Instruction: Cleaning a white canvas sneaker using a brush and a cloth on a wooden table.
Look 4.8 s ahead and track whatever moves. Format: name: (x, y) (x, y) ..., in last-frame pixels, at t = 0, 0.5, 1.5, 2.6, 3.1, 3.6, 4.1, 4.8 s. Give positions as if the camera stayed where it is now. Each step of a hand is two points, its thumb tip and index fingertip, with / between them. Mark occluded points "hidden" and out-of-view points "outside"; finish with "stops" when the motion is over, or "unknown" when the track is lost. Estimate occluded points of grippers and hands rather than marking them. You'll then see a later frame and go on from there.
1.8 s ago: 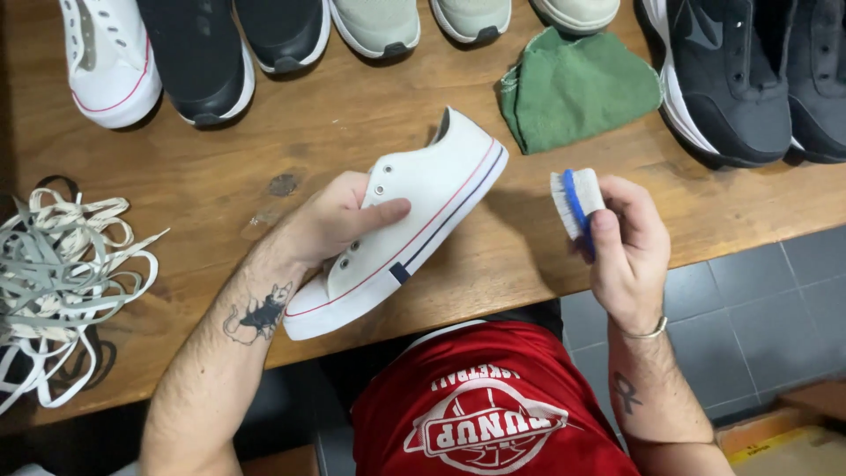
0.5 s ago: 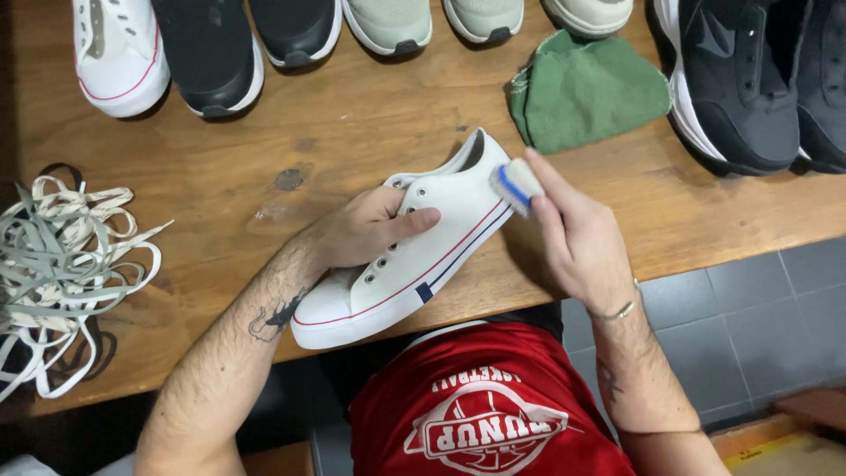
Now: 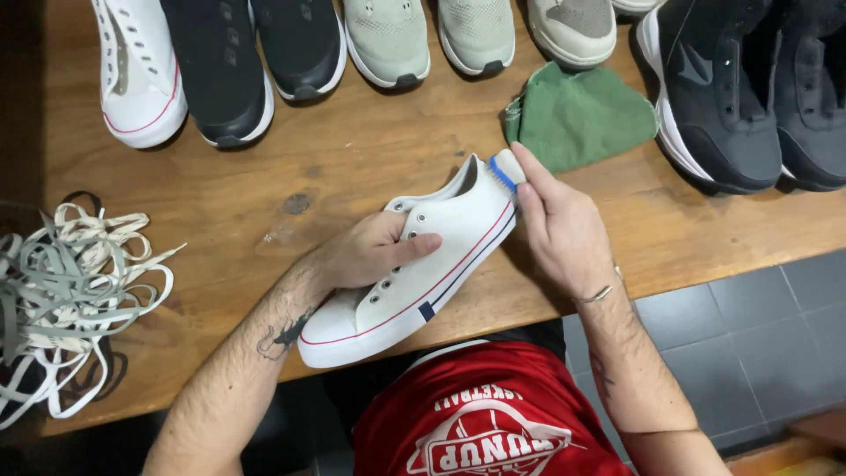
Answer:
blue and white scrub brush: (510, 173) (521, 164) (476, 221) (505, 174) (516, 160) (456, 248) (434, 264) (432, 304)
left hand: (446, 239)/(424, 269) (446, 245)/(422, 274) (445, 237)/(421, 273) (438, 233)/(412, 264) (440, 241)/(414, 270) (444, 255)/(419, 275) (433, 220)/(424, 273) (449, 255)/(414, 279)
right hand: (527, 191)/(513, 143) (540, 175)/(526, 134) (497, 236)/(473, 198) (517, 193)/(508, 146) (525, 173)/(519, 131) (476, 263)/(453, 225) (452, 287)/(433, 243) (455, 322)/(429, 287)

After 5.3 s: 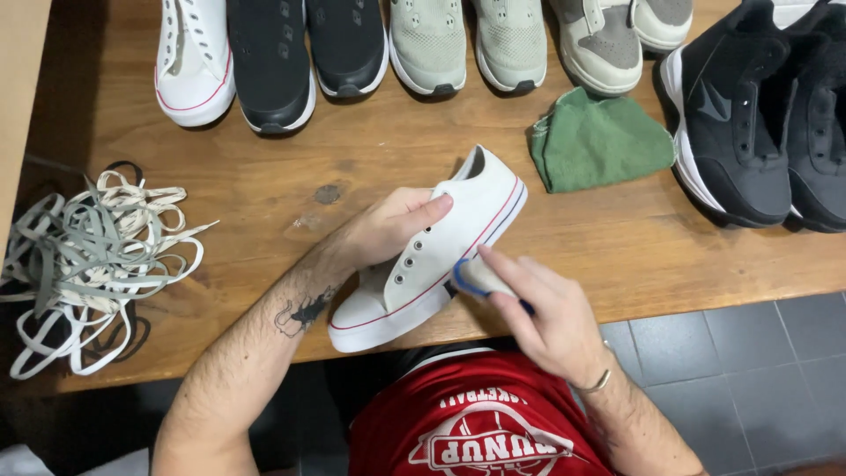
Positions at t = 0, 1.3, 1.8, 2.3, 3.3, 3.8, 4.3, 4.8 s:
blue and white scrub brush: (481, 279) (484, 247) (458, 271) (459, 260) (520, 201) (511, 188) (508, 163) (513, 151)
left hand: (454, 199)/(446, 239) (456, 201)/(443, 241) (451, 196)/(439, 235) (457, 215)/(432, 242) (456, 210)/(441, 246) (460, 214)/(441, 246) (466, 220)/(443, 245) (462, 226)/(441, 246)
right hand: (491, 295)/(477, 251) (494, 269)/(486, 229) (471, 293)/(456, 251) (470, 284)/(458, 242) (535, 212)/(514, 169) (523, 194)/(508, 159) (512, 173)/(507, 137) (521, 161)/(513, 124)

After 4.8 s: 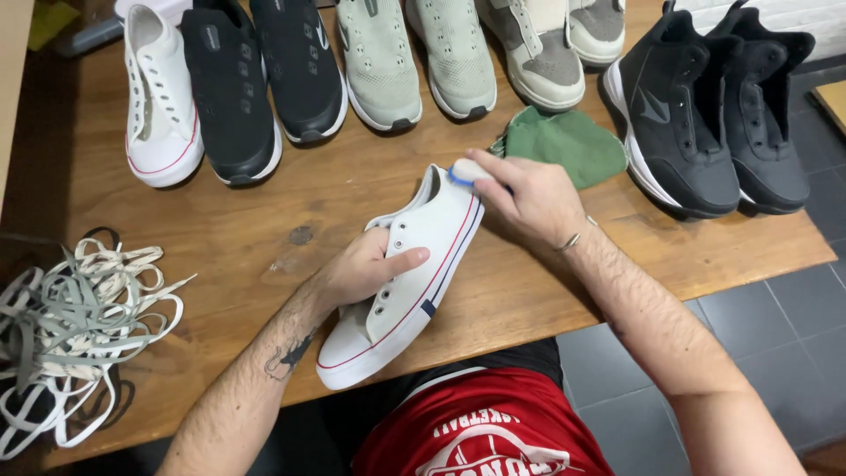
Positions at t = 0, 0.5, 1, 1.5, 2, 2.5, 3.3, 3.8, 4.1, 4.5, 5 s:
white canvas sneaker: (407, 276) (404, 276) (406, 278) (406, 280) (401, 281) (396, 281) (399, 275) (394, 269) (392, 269) (396, 271) (389, 268)
blue and white scrub brush: (471, 175) (462, 164) (465, 163) (459, 184) (450, 204) (421, 218) (440, 225) (463, 175) (438, 226) (454, 180) (447, 195)
left hand: (430, 252)/(415, 273) (432, 247)/(417, 270) (433, 251)/(419, 274) (430, 247)/(416, 276) (425, 223)/(414, 271) (403, 205)/(429, 241) (402, 218)/(408, 260) (380, 198)/(396, 247) (379, 193)/(394, 243) (404, 212)/(401, 250) (397, 211)/(394, 242)
right hand: (479, 183)/(466, 151) (473, 165)/(454, 140) (478, 164)/(464, 144) (473, 177)/(446, 156) (462, 213)/(443, 181) (437, 226)/(410, 190) (450, 233)/(429, 200) (468, 183)/(460, 156) (445, 230)/(425, 203) (468, 190)/(453, 156) (460, 204)/(445, 165)

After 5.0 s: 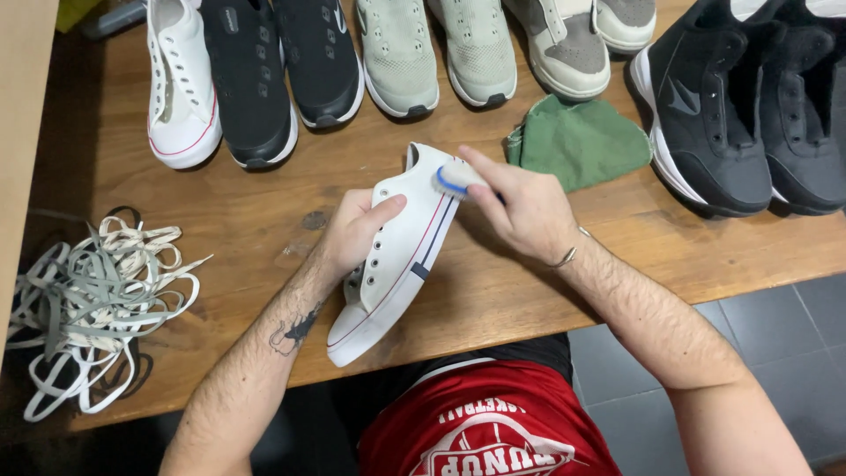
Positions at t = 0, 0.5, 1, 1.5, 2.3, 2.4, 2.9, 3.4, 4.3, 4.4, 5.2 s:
white canvas sneaker: (399, 253) (400, 252) (390, 235) (387, 234) (396, 229) stops
blue and white scrub brush: (461, 181) (431, 259) (473, 160) (436, 219) (442, 203) (431, 232) (422, 274) (415, 285) (479, 155) (483, 142) (446, 180)
left hand: (410, 195)/(405, 227) (412, 193)/(410, 229) (383, 171)/(388, 204) (406, 188)/(394, 202) (421, 192)/(406, 213) (412, 193)/(399, 212) (413, 199)/(402, 229) (422, 211)/(398, 243) (413, 197)/(409, 230) (411, 192)/(411, 220) (403, 179)/(412, 213)
right hand: (474, 191)/(460, 150) (447, 267)/(416, 227) (483, 171)/(478, 126) (456, 228)/(426, 198) (456, 215)/(432, 180) (451, 244)/(422, 212) (443, 284)/(413, 256) (439, 285)/(409, 268) (492, 160)/(480, 137) (495, 147)/(479, 123) (457, 189)/(443, 157)

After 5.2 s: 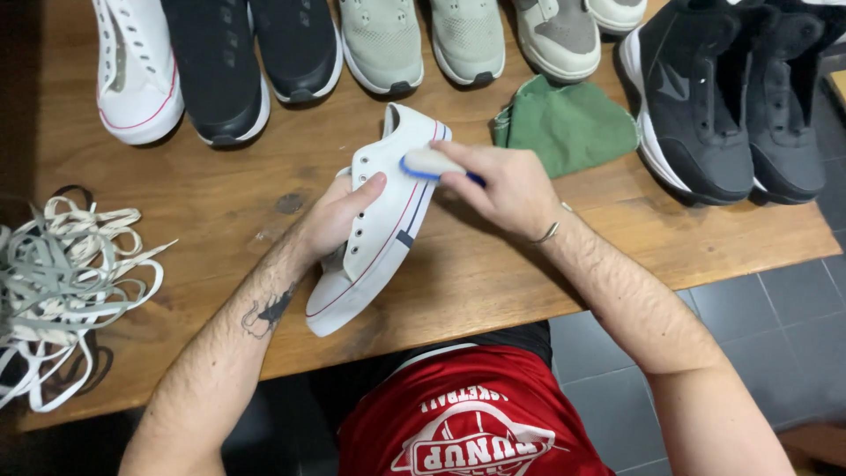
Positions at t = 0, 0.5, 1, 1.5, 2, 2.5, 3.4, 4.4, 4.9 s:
blue and white scrub brush: (434, 165) (441, 166) (456, 131) (465, 136) (441, 186) (411, 262) (469, 181) (468, 130) (498, 115)
left hand: (388, 164)/(397, 200) (388, 167)/(399, 204) (400, 178)/(395, 221) (402, 182)/(398, 221) (402, 171)/(403, 216) (409, 179)/(384, 227) (405, 185)/(383, 232) (416, 198)/(375, 250) (403, 200)/(363, 246)
right hand: (445, 176)/(431, 140) (454, 173)/(437, 143) (469, 135)/(453, 104) (468, 135)/(454, 110) (455, 186)/(434, 165) (431, 272)/(402, 236) (489, 198)/(471, 168) (487, 143)/(465, 104) (512, 129)/(505, 84)

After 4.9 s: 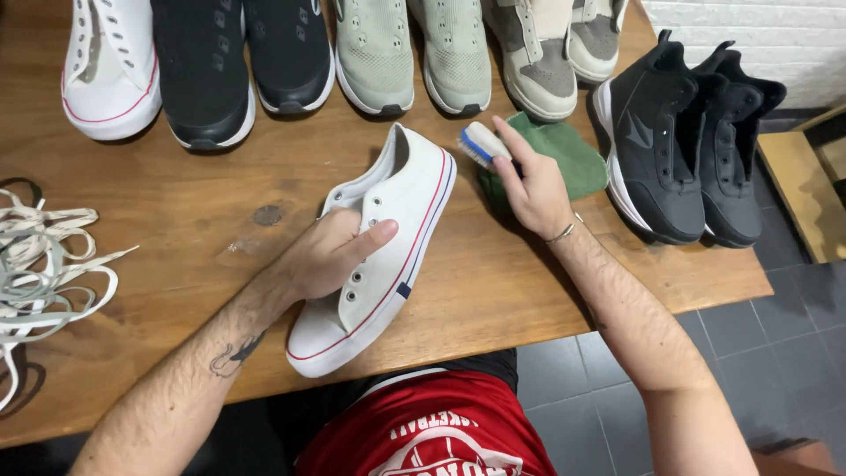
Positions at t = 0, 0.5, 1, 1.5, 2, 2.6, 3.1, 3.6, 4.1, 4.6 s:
white canvas sneaker: (377, 251) (334, 155) (357, 158) (401, 195) (392, 221) (380, 250) (342, 242) (344, 248) (344, 234) (339, 231)
blue and white scrub brush: (485, 145) (492, 155) (525, 145) (526, 153) (509, 169) (515, 241) (492, 211) (457, 195) (455, 218) (463, 201)
left hand: (393, 220)/(348, 263) (371, 185)/(349, 213) (410, 221)/(390, 206) (394, 240)/(401, 230) (431, 257)/(428, 255) (500, 234)/(483, 276) (453, 241)/(426, 223) (453, 234)/(436, 245) (441, 223)/(428, 261) (411, 210)/(430, 255)
right hand: (498, 160)/(494, 118) (505, 163)/(491, 139) (525, 168)/(511, 160) (527, 164)/(508, 171) (493, 189)/(495, 188) (488, 245)/(497, 221) (500, 231)/(476, 197) (464, 205)/(462, 186) (461, 229)/(462, 219) (465, 214)/(473, 203)

